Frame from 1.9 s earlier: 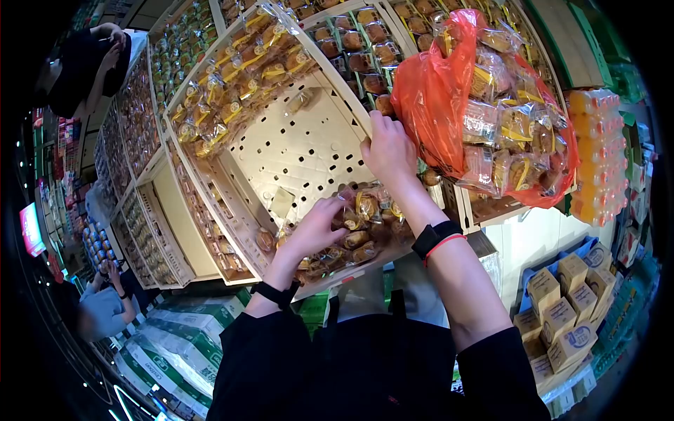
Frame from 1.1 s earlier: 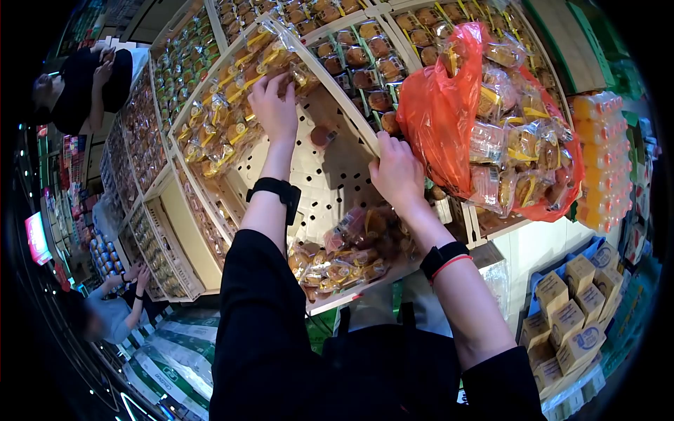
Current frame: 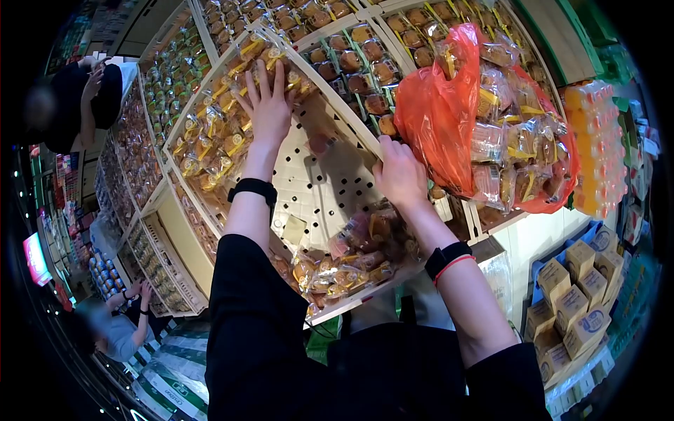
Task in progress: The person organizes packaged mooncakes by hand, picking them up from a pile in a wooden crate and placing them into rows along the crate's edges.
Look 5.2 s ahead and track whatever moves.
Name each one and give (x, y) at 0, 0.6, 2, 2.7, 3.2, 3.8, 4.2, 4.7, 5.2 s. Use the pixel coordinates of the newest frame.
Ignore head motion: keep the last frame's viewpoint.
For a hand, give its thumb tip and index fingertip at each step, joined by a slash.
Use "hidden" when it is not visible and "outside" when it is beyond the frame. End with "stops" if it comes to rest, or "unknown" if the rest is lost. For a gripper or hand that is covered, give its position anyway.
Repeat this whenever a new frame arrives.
yellow-wrapped mooncake: (319, 143) (328, 141) (309, 119) (317, 115) (302, 91) (293, 82) stops
left hand: (292, 87)/(281, 59) (329, 150)/(317, 126) (268, 118)/(264, 96) (315, 132)/(324, 113) (305, 101)/(288, 78) (304, 105)/(291, 80) (268, 141)/(257, 112) (247, 157)/(239, 125) (245, 180)/(219, 152)

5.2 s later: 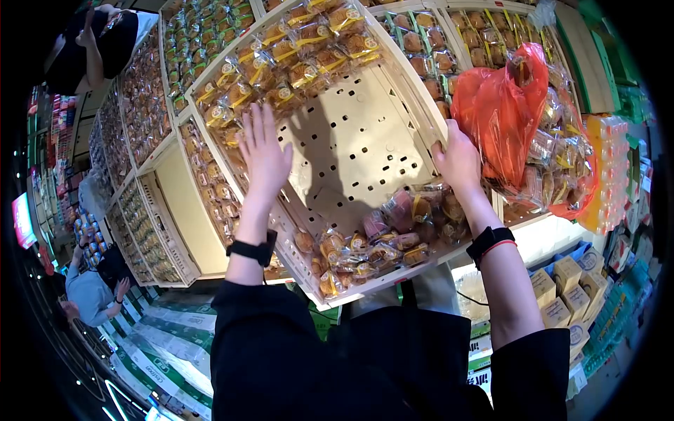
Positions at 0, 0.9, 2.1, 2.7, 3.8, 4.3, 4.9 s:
perforated wooden crate: (337, 149) (339, 142) (338, 146) (339, 147) (333, 139) (329, 135) (334, 135)
yellow-wrapped mooncake: hidden hidden (368, 196) (372, 185) (361, 181) (251, 106) (255, 108)
left hand: (286, 139)/(265, 102) (414, 206)/(432, 194) (371, 202)/(373, 176) (364, 175)/(358, 176) (352, 195)/(365, 183) (262, 117)/(248, 96) (261, 115)/(246, 92)

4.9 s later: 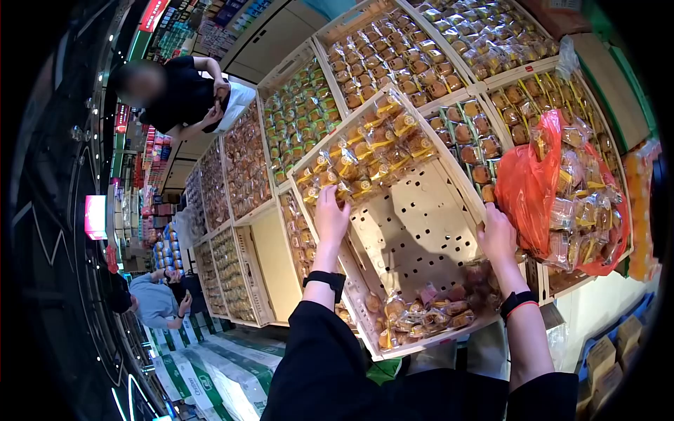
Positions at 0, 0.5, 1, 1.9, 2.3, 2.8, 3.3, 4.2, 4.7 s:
yellow-wrapped mooncake: hidden hidden hidden hidden hidden hidden hidden (417, 280) (414, 256)
left hand: (346, 200)/(335, 182) (348, 202)/(340, 182) (359, 210)/(342, 186) (346, 206)/(338, 189) (357, 191)/(332, 171) (370, 176)/(351, 152) (407, 265)/(397, 259) (414, 285)/(407, 263) (416, 286)/(427, 262)

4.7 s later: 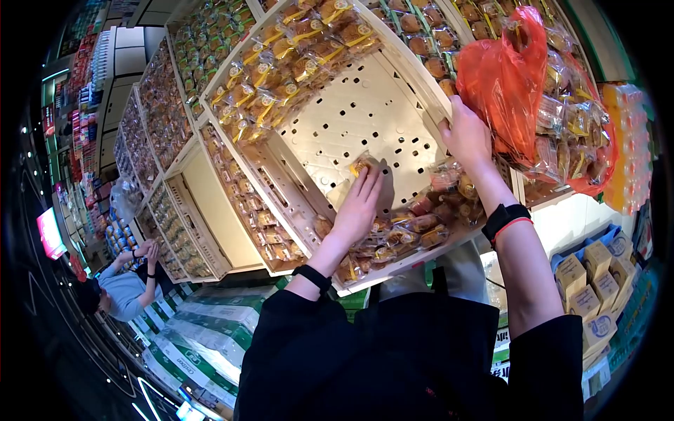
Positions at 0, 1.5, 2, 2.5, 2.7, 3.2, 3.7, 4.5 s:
perforated wooden crate: (341, 137) (347, 132) (347, 131) (348, 135) (347, 135) (334, 150) (320, 136) (310, 145)
yellow-wrapped mooncake: (363, 166) (282, 90) (278, 96) (263, 116) stops
yellow-wrapped mooncake: hidden (350, 231) (350, 231) (350, 231) (350, 231) (350, 231) (336, 215) (282, 73)
left hand: (371, 202)/(381, 172) (285, 94)/(272, 77) (311, 110)/(281, 82) (324, 157)/(320, 128) (335, 229)/(348, 212) (271, 168)/(260, 146) (266, 166)/(245, 148) (270, 166)/(252, 148)
right hand: (444, 119)/(454, 106) (447, 119)/(454, 105) (446, 118)/(453, 107) (445, 118)/(454, 106) (445, 119)/(453, 107) (403, 168)/(390, 145) (335, 225)/(337, 201) (286, 83)/(267, 68)

